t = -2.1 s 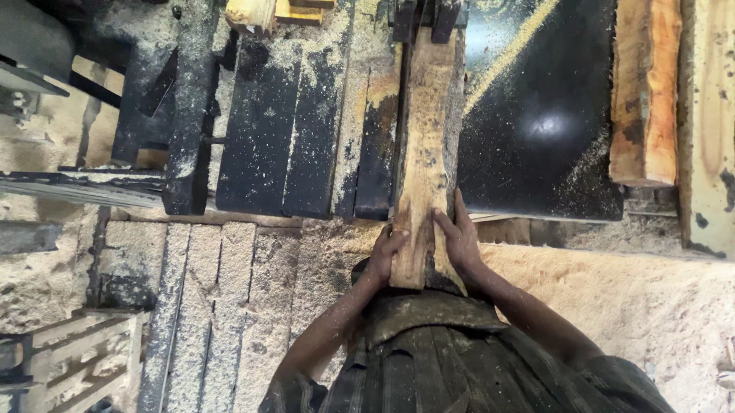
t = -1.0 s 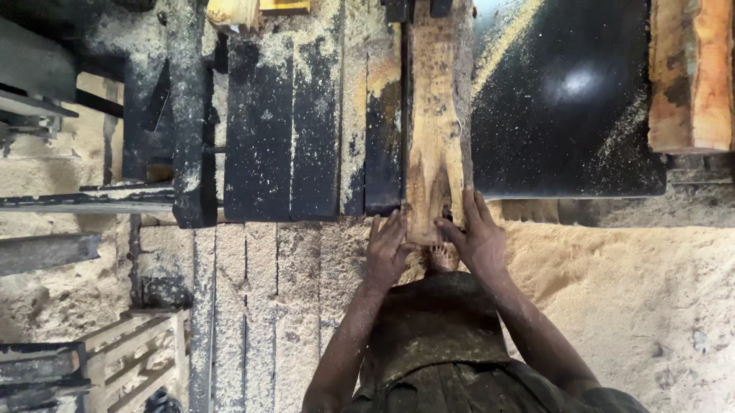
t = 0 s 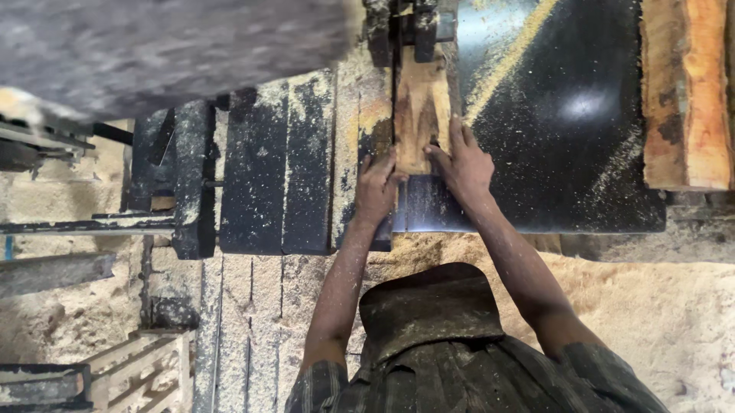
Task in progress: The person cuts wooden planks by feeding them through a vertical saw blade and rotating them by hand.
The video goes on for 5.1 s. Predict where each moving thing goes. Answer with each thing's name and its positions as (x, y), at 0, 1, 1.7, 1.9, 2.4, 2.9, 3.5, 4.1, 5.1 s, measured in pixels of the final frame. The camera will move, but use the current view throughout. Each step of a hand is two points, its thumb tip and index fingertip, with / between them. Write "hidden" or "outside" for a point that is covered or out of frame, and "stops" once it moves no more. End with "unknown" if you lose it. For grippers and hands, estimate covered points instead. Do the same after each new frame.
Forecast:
pale forked-end timber slab: (423, 75) (551, 98) stops
orange timber slab: (687, 92) (589, 164) (415, 360) (394, 362) (388, 295) (376, 218) (384, 157) (389, 182) (394, 98)
left hand: (404, 173)/(394, 145) (424, 255)/(407, 231) outside/(417, 408) outside/(406, 396) (400, 409)/(401, 368) (395, 343)/(371, 300) (394, 260)/(376, 227) (415, 325)/(374, 266) (409, 192)/(373, 147)
right hand: (426, 149)/(458, 113) (537, 174)/(580, 142) outside/(453, 372) (399, 405)/(436, 353) (395, 379)/(431, 332) (388, 316)/(422, 276) (394, 236)/(425, 202) (404, 286)/(428, 249) (401, 174)/(421, 137)

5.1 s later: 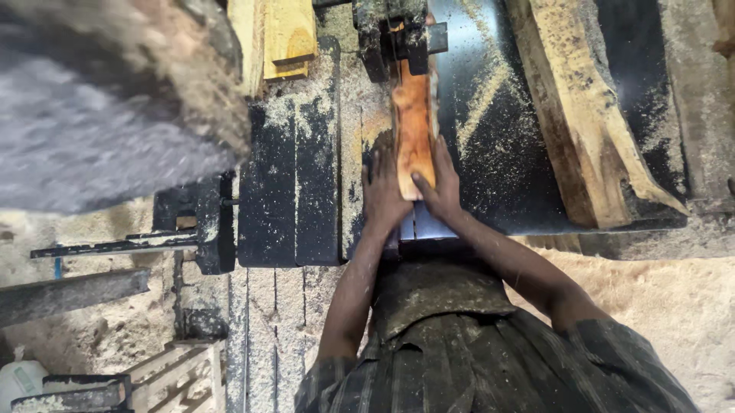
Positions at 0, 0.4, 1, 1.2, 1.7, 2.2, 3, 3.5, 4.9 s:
pale forked-end timber slab: (574, 92) (574, 92) (462, 204) (440, 250) (413, 216) (421, 165) (409, 130) (418, 135) (402, 44)
orange timber slab: (413, 98) (411, 113) hidden hidden hidden (539, 83) stops
left hand: (422, 194)/(389, 149) (411, 183)/(371, 150) (438, 341)/(420, 298) (417, 412)/(406, 355) (391, 370)/(385, 324) (401, 317)/(390, 275) (390, 250)/(381, 225) (373, 264)/(383, 241) (358, 69)/(354, 65)
right hand: (416, 175)/(436, 140) (524, 122)/(586, 67) (444, 294)/(485, 246) (426, 358)/(468, 307) (396, 323)/(435, 273) (406, 260)/(442, 218) (403, 219)/(432, 172) (436, 268)/(446, 244) (432, 78)/(453, 66)

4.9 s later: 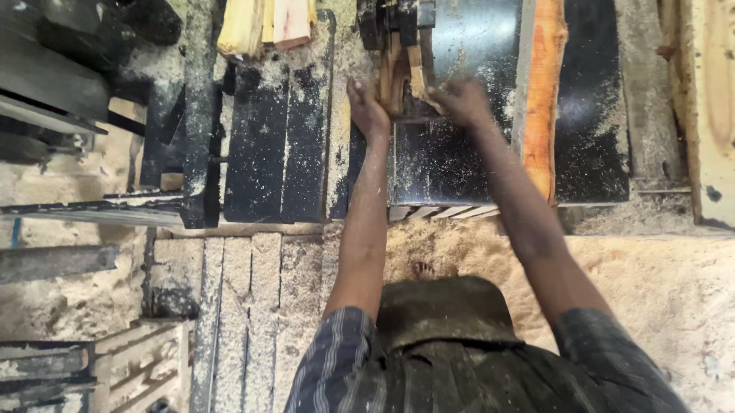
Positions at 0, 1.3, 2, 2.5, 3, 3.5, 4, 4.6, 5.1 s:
pale forked-end timber slab: (402, 63) hidden (525, 65) (525, 65) (525, 65) (525, 65) (525, 65) (518, 49) (437, 164)
orange timber slab: (541, 92) (371, 230) (379, 157) (389, 107) (390, 70) (388, 44) (383, 41) (384, 25) hidden
left hand: (364, 81)/(358, 78) (379, 373)/(377, 338) (396, 330)/(360, 279) (412, 274)/(367, 223) (413, 218)/(369, 172) (409, 162)/(370, 115) (409, 176)/(364, 131) (411, 100)/(370, 59) (426, 300)/(406, 264)
right hand: (431, 95)/(449, 85) (359, 328)/(402, 278) (361, 287)/(403, 239) (370, 228)/(409, 185) (375, 170)/(411, 131) (377, 119)/(409, 84) (445, 139)/(463, 100) (503, 73)/(536, 40) (410, 237)/(461, 193)

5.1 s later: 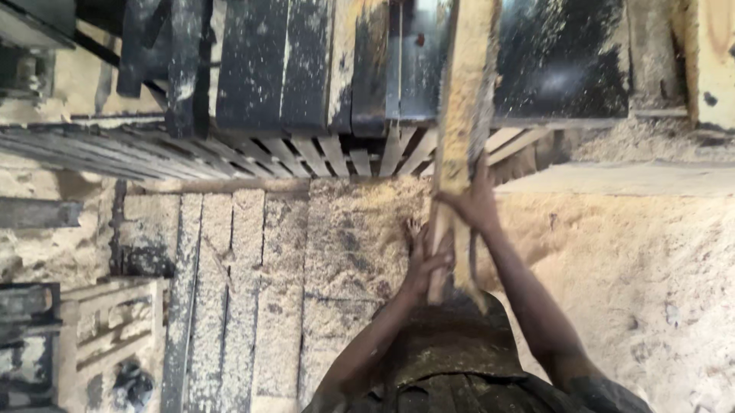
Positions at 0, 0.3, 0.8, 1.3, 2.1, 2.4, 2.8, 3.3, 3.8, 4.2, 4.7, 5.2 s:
pale forked-end timber slab: (466, 115) (410, 149) (403, 118) (401, 61) (389, 12) (391, 17) outside outside outside outside stops
orange timber slab: hidden hidden hidden outside outside outside outside outside outside outside (403, 87) (362, 110)
left hand: (450, 257)/(425, 223) (405, 305)/(389, 259) (389, 268)/(379, 228) (387, 202)/(374, 172) (382, 133)/(370, 116) (371, 149)/(364, 128) (358, 113)/(366, 99) (360, 46)/(365, 36) outside (371, 14)/(363, 10) (403, 251)/(391, 218) (374, 267)/(367, 238)
right hand: (434, 193)/(490, 147) (381, 242)/(437, 191) (372, 202)/(427, 155) (370, 140)/(427, 94) (375, 88)/(420, 35) (400, 163)/(416, 138) (398, 139)/(416, 119) (400, 74)/(420, 57) outside outside (383, 194)/(420, 163) (350, 221)/(381, 170)

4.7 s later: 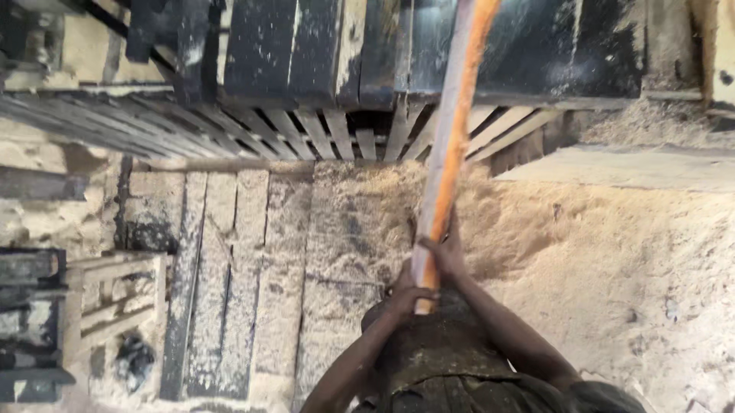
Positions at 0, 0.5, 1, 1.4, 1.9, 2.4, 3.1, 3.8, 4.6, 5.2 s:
pale forked-end timber slab: (576, 5) (576, 5) (576, 5) (576, 5) (576, 5) (576, 5) (576, 5) (497, 42) (411, 101) (434, 36)
orange timber slab: (450, 138) (407, 160) (414, 116) (423, 69) (430, 33) (431, 1) outside outside hidden hidden
left hand: (435, 295)/(421, 256) (407, 314)/(397, 278) (410, 290)/(397, 254) (423, 261)/(389, 206) (430, 203)/(395, 155) (432, 168)/(400, 116) (439, 71)/(411, 11) (475, 168)/(452, 126) (405, 257)/(386, 216) (420, 180)/(409, 149)
right hand: (418, 239)/(457, 205) (384, 265)/(418, 214) (386, 240)/(421, 195) (387, 200)/(423, 163) (397, 147)/(433, 108) (403, 105)/(437, 70) (416, 19)/outside (463, 114)/(512, 75) (382, 217)/(421, 158) (397, 147)/(444, 91)

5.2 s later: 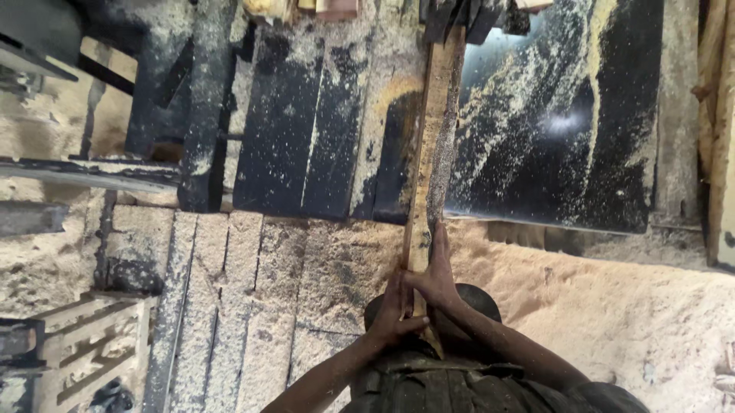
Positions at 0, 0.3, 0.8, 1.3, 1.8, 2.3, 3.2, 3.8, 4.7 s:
pale forked-end timber slab: (434, 166) (433, 124) (439, 142) (440, 125) (451, 105) (496, 152) hidden hidden (570, 172)
pale yellow board with dark spots: (725, 149) (725, 149) (725, 149) (725, 149) (725, 149) (725, 149) (449, 231) (392, 286) (403, 241)
left hand: (423, 318)/(410, 269) (433, 259)/(405, 209) (435, 258)/(403, 206) (418, 272)/(416, 227) (430, 221)/(420, 172) (434, 207)/(420, 154) (407, 342)/(407, 347) outside/(378, 407) outside/(389, 368)
right hand: (399, 276)/(444, 222) (405, 222)/(446, 168) (406, 214)/(442, 167) (428, 260)/(435, 236) (440, 200)/(447, 180) (462, 206)/(490, 157) (447, 333)/(469, 301) outside/(409, 353) (376, 359)/(414, 301)

